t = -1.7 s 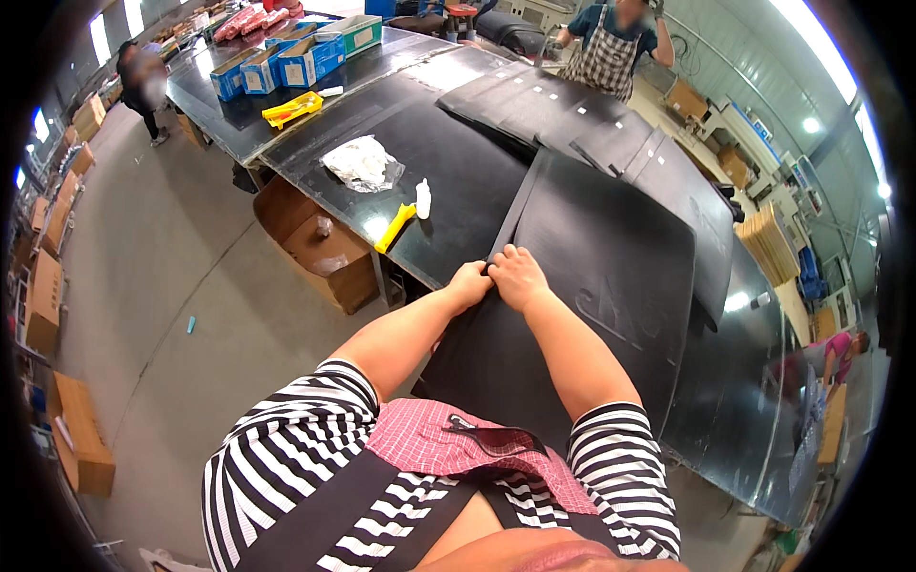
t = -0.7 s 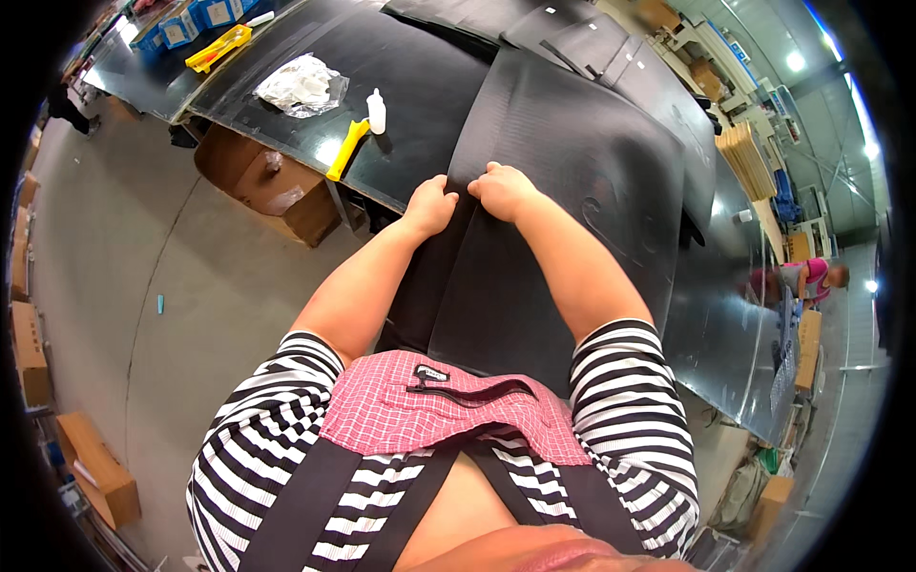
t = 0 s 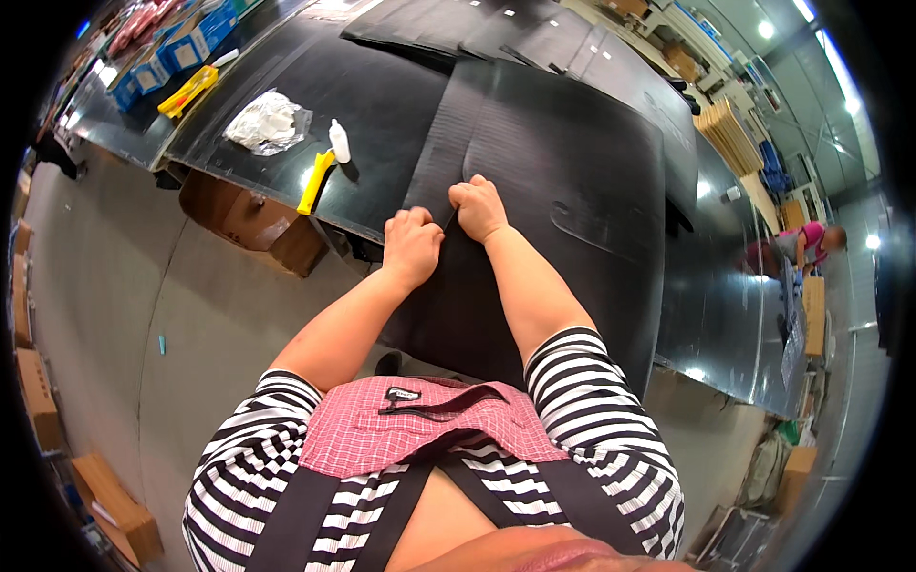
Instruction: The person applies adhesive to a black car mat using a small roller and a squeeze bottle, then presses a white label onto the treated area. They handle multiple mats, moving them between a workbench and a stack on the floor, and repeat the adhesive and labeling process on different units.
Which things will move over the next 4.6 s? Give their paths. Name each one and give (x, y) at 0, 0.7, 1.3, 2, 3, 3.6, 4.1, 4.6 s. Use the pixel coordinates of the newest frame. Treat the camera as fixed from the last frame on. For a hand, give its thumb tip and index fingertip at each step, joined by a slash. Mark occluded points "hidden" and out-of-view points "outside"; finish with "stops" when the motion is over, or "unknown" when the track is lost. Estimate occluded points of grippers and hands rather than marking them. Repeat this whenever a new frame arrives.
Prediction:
black rubber mat: (551, 222) (542, 231) (558, 231) (548, 231) (564, 253) (557, 240) (542, 202) (542, 202)
left hand: (441, 237)/(437, 218) (470, 242)/(453, 241) (459, 225)/(438, 227) (478, 235)/(459, 233) (479, 247)/(479, 228) (484, 257)/(475, 227) (342, 182)/(347, 183) (273, 132)/(273, 132)
right hand: (462, 199)/(459, 204) (627, 270)/(665, 274) (669, 259)/(663, 270) (603, 239)/(625, 211) (606, 310)/(623, 280) (577, 347)/(607, 321) (571, 329)/(599, 304) (392, 211)/(392, 188)

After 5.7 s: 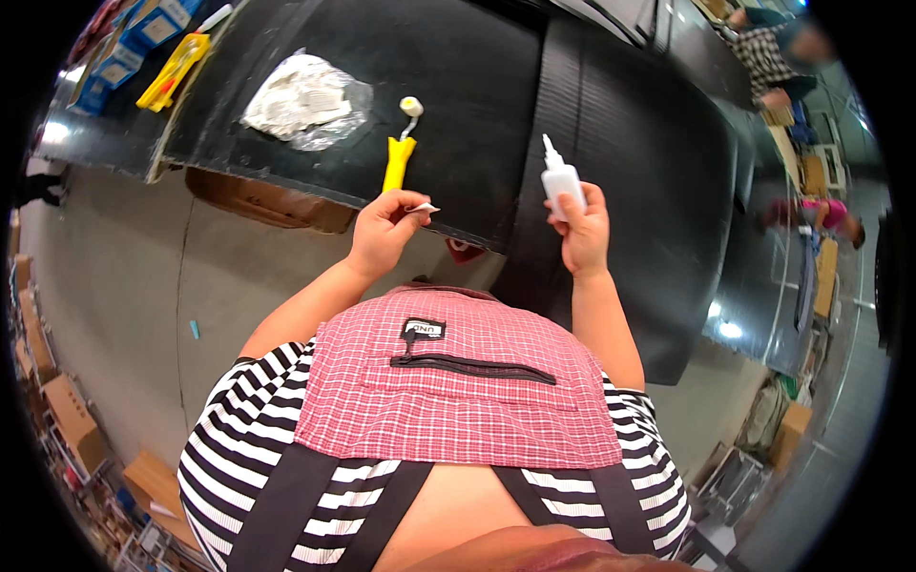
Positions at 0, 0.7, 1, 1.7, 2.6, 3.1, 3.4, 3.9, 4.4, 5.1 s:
white squeeze glue bottle: (561, 183) (571, 191) (620, 173) (578, 177) (596, 155) (593, 157) (591, 163) (600, 169) (602, 165) (593, 176)
small white label: (424, 209) (527, 217) (529, 214) (513, 215) stops
left hand: (426, 212)/(424, 204) (516, 215)/(522, 212) (516, 213)/(523, 211) (504, 215)/(509, 212) stops
right hand: (564, 191)/(567, 183) (557, 187)/(571, 178) (617, 175)/(604, 161) (558, 168)/(570, 164) (583, 140)/(577, 143) (577, 144)/(572, 146) (575, 151)/(571, 152) (586, 154)/(579, 153) (587, 150)/(582, 152) (579, 164)/(573, 164)

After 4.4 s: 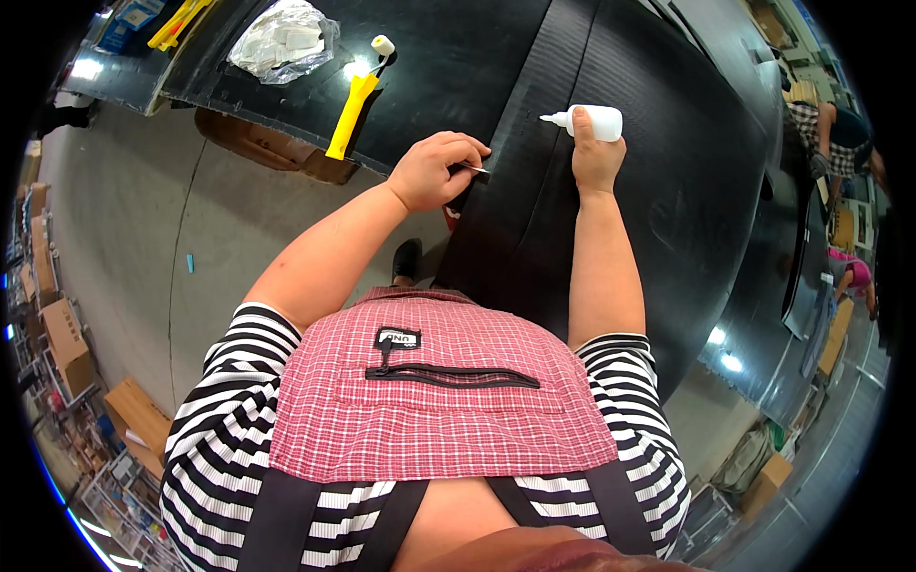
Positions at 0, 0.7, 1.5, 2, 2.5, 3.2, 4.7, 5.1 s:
white squeeze glue bottle: (591, 123) (575, 132) (585, 122) (585, 128) (582, 129) (629, 148) (653, 146) (653, 146)
small white label: (479, 170) (478, 169) (476, 169) (477, 171) (478, 169) (476, 170) (505, 138) (519, 155)
left hand: (470, 169)/(475, 167) (469, 169)/(473, 165) (467, 170)/(472, 165) (468, 170)/(471, 166) (468, 170)/(472, 166) (466, 169)/(471, 165) (506, 148)/(503, 138) (514, 167)/(504, 155)
right hand: (580, 109)/(576, 113) (565, 121)/(562, 123) (575, 108)/(570, 112) (571, 113)/(570, 116) (567, 117)/(567, 121) (622, 134)/(619, 133) (653, 144)/(614, 145) (532, 162)/(527, 159)

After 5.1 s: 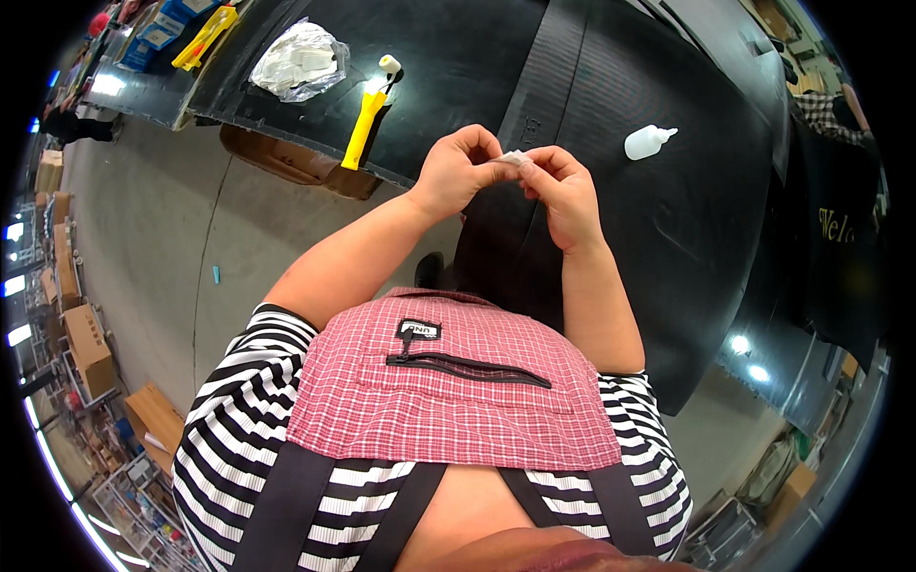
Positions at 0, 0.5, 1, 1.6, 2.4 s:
small white label: (514, 159) (543, 135) (532, 150) (530, 141) (529, 133)
left hand: (511, 170)/(500, 160) (509, 170)/(498, 160) (526, 156)/(516, 154) (500, 177)/(491, 170) (520, 174)/(514, 166)
right hand: (525, 164)/(521, 161) (561, 142)/(555, 137) (547, 169)/(553, 146) (541, 135)/(545, 135) (539, 128)/(545, 133)

